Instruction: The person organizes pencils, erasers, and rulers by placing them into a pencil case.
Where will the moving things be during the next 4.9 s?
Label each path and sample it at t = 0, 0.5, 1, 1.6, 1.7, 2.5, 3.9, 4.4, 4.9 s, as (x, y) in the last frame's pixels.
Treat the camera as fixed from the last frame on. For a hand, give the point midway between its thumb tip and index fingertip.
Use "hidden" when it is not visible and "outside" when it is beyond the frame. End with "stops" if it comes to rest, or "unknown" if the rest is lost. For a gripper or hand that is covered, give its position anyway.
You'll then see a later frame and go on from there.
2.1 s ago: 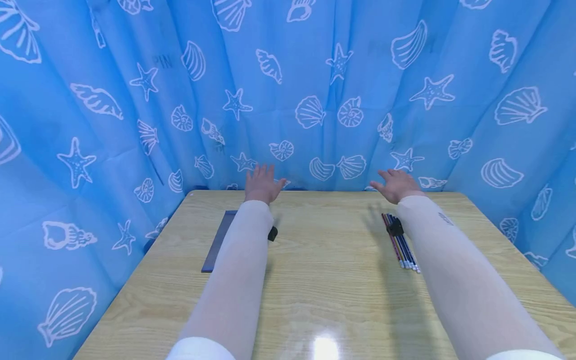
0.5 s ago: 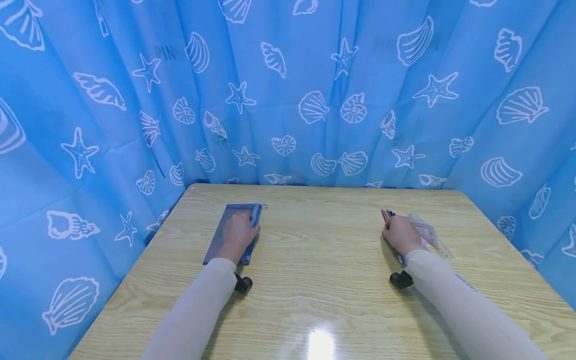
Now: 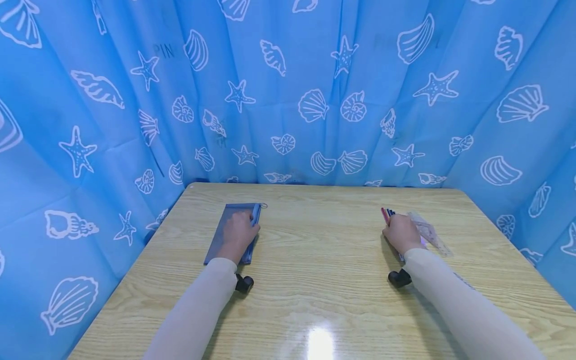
blue mesh pencil case: (233, 234) (233, 236) (232, 236) (232, 237) (232, 237) (235, 239) (250, 243) (255, 244) (260, 245)
red pencil: (387, 222) (387, 223) (386, 225) (386, 230) (387, 232) (377, 240) (364, 239) (360, 239) (356, 240)
left hand: (260, 222) (261, 222) (260, 222) (260, 222) (260, 222) (262, 222) (274, 224) (279, 225) (283, 226)
right hand: (394, 233) (395, 233) (396, 233) (390, 234) (388, 232) (380, 228) (367, 228) (363, 229) (360, 230)

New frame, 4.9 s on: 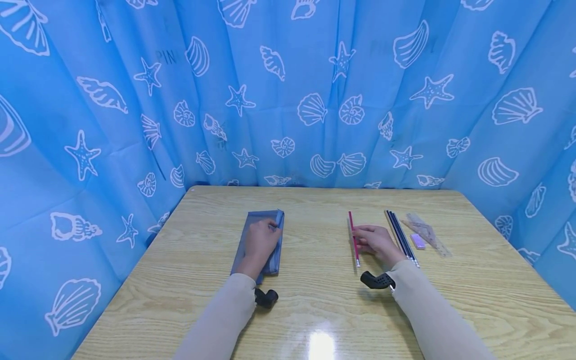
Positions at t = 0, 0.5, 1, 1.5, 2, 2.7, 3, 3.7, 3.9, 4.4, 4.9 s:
blue mesh pencil case: (260, 243) (264, 245) (269, 245) (271, 246) (274, 247) (279, 247) (281, 248) (285, 248) (287, 248) (289, 249) (294, 249)
red pencil: (354, 239) (351, 241) (347, 242) (345, 242) (342, 243) (338, 243) (335, 243) (330, 243) (328, 243) (325, 244) (323, 245)
left hand: (283, 227) (288, 229) (292, 230) (295, 230) (297, 230) (302, 230) (303, 231) (307, 231) (308, 231) (312, 231) (316, 232)
right hand: (359, 231) (355, 232) (353, 233) (349, 233) (346, 233) (342, 234) (340, 235) (335, 235) (333, 235) (330, 236) (328, 236)

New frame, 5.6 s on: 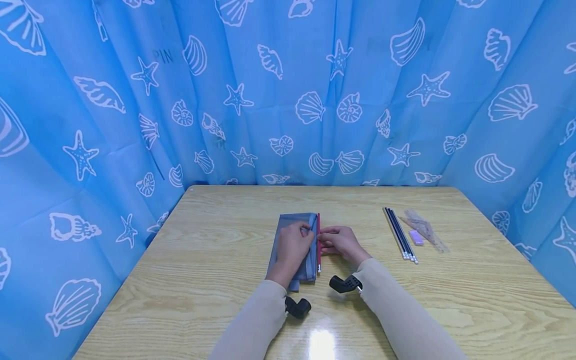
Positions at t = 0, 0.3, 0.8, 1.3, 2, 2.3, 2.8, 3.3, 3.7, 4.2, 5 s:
yellow pencil: (394, 233) (394, 233) (394, 233) (394, 233) (394, 233) (394, 233) (394, 233) (388, 217) (387, 219) (386, 221) (374, 235)
right hand: (325, 234) (324, 236) (322, 236) (321, 236) (329, 232) (357, 225) (391, 220) (395, 226) (395, 227) (394, 229) (377, 225)

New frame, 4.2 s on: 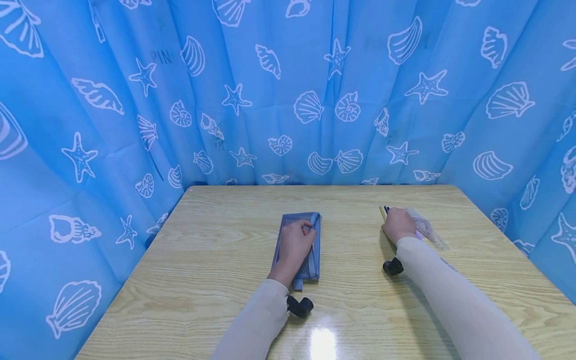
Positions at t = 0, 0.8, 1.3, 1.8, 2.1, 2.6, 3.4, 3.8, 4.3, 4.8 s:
yellow pencil: (384, 219) (373, 233) (357, 234) (348, 238) (343, 241) (333, 248) (324, 254) (322, 255) hidden hidden
right hand: (393, 227) (376, 223) (359, 224) (350, 229) (345, 232) (337, 238) (329, 239) (326, 238) (325, 237) (338, 234)

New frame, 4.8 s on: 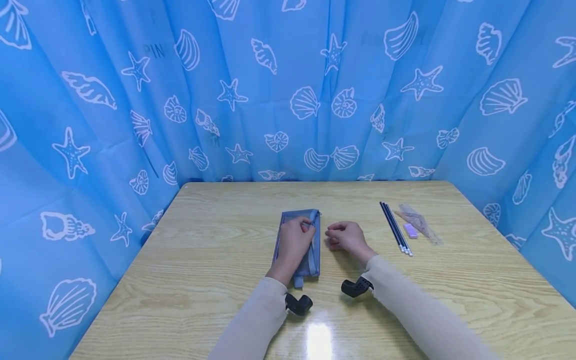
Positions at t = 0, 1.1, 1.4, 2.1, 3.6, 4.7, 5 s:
dark blue pencil: (392, 227) (392, 227) (390, 227) (388, 226) (369, 227) (341, 240) (336, 242)
right hand: (334, 230) (396, 224) (395, 223) (390, 225) (373, 223) (345, 237) (340, 239)

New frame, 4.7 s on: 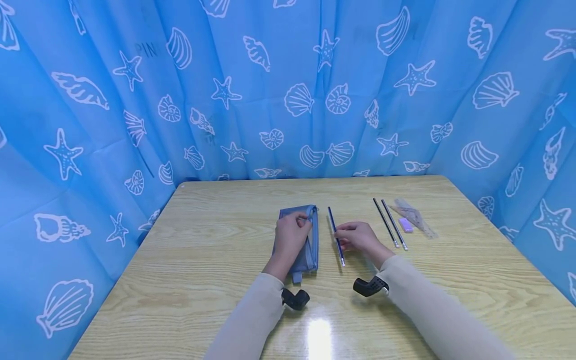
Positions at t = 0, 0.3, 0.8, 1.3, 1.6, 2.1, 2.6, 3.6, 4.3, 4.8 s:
dark blue pencil: (337, 236) (331, 238) (324, 238) (318, 240) hidden hidden hidden hidden hidden hidden
right hand: (341, 233) (336, 235) (328, 234) (324, 232) (322, 232) (325, 229) (360, 212) (389, 220) (387, 220) (376, 221)

